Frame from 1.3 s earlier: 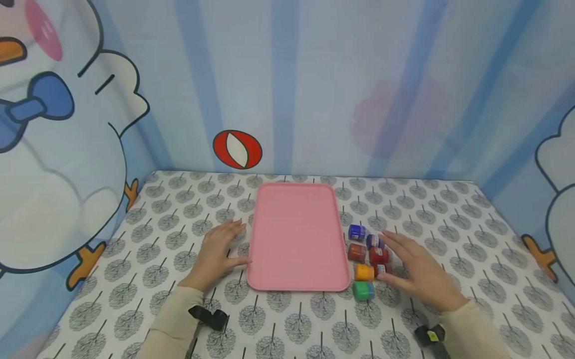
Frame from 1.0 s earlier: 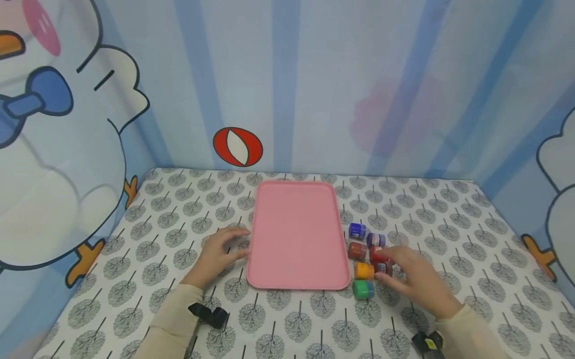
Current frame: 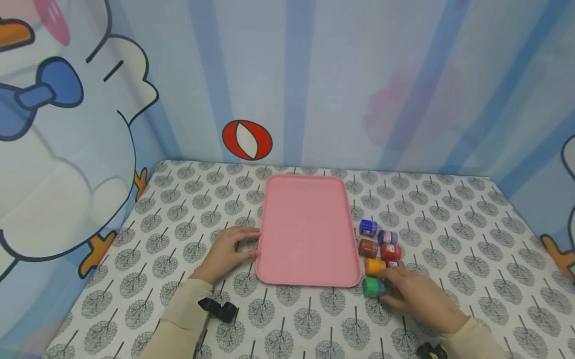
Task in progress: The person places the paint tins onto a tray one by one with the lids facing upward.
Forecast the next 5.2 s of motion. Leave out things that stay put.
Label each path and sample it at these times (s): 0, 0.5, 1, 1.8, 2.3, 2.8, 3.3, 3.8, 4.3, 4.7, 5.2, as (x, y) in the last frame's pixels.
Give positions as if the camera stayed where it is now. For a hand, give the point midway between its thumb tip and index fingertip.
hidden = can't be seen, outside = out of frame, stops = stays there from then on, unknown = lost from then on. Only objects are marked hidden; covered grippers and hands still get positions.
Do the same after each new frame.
green-lidded paint tin: (374, 287) (374, 285) (368, 280) (351, 264) (336, 265) (325, 267) (319, 268) stops
right hand: (369, 280) (369, 279) (362, 272) (345, 259) (333, 259) (322, 260) (315, 263) (311, 263) (310, 263) (315, 258) (335, 249)

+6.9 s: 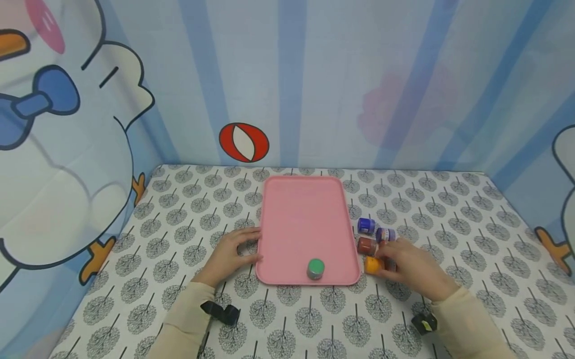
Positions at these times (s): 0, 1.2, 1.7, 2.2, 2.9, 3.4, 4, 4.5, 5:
orange paint tin: (374, 265) (373, 261) (374, 259) (372, 257) (367, 254) (359, 252) (346, 252) (336, 252) (327, 252)
right hand: (368, 260) (367, 255) (367, 254) (364, 251) (356, 248) (349, 247) (339, 245) (331, 246) (323, 246)

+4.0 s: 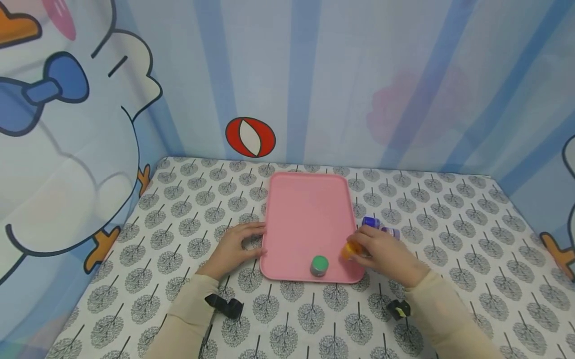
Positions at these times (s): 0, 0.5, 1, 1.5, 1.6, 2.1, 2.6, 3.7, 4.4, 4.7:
orange paint tin: (351, 250) (341, 250) (332, 250) (327, 249) (325, 248) stops
right hand: (343, 243) (335, 244) (327, 244) (321, 244) (319, 244) (317, 243) (315, 242) (316, 241) (322, 237) (326, 236)

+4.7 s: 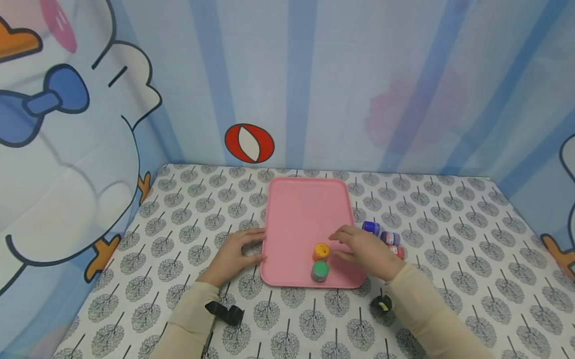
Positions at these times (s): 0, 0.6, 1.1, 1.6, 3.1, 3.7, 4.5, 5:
right hand: (327, 240) (334, 239) (339, 240) (345, 239) (361, 241) (367, 245) stops

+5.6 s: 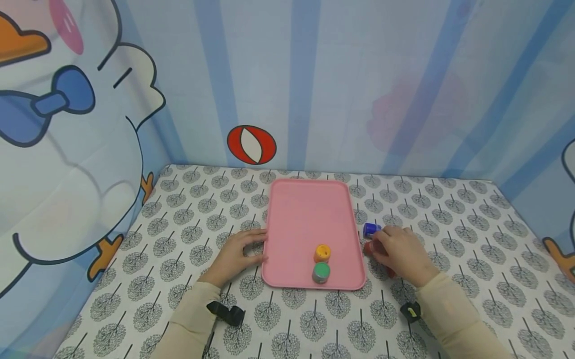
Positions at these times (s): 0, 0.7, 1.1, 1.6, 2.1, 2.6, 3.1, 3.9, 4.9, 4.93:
brown paint tin: (373, 248) (372, 246) (369, 244) (365, 241) (362, 240) (357, 241) (352, 241) (343, 241) (333, 239) (333, 239)
right hand: (366, 242) (364, 240) (362, 239) (356, 237) (351, 235) (348, 235) (344, 236) (337, 236) (327, 236) (327, 236)

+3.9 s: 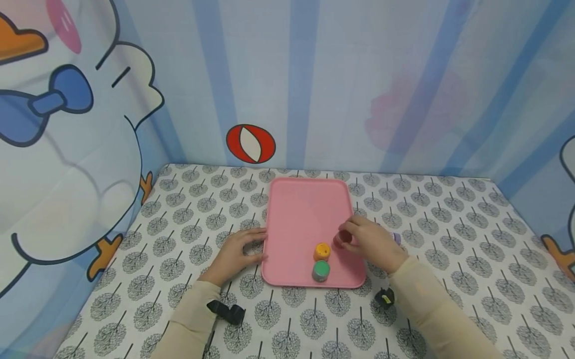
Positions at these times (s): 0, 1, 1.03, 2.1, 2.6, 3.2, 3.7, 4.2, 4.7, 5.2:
brown paint tin: (342, 239) (333, 238) (333, 238) (326, 236) stops
right hand: (336, 234) (326, 235) (326, 235) (320, 232) (317, 235) (319, 236) (324, 232) (336, 232) (346, 231) (357, 232)

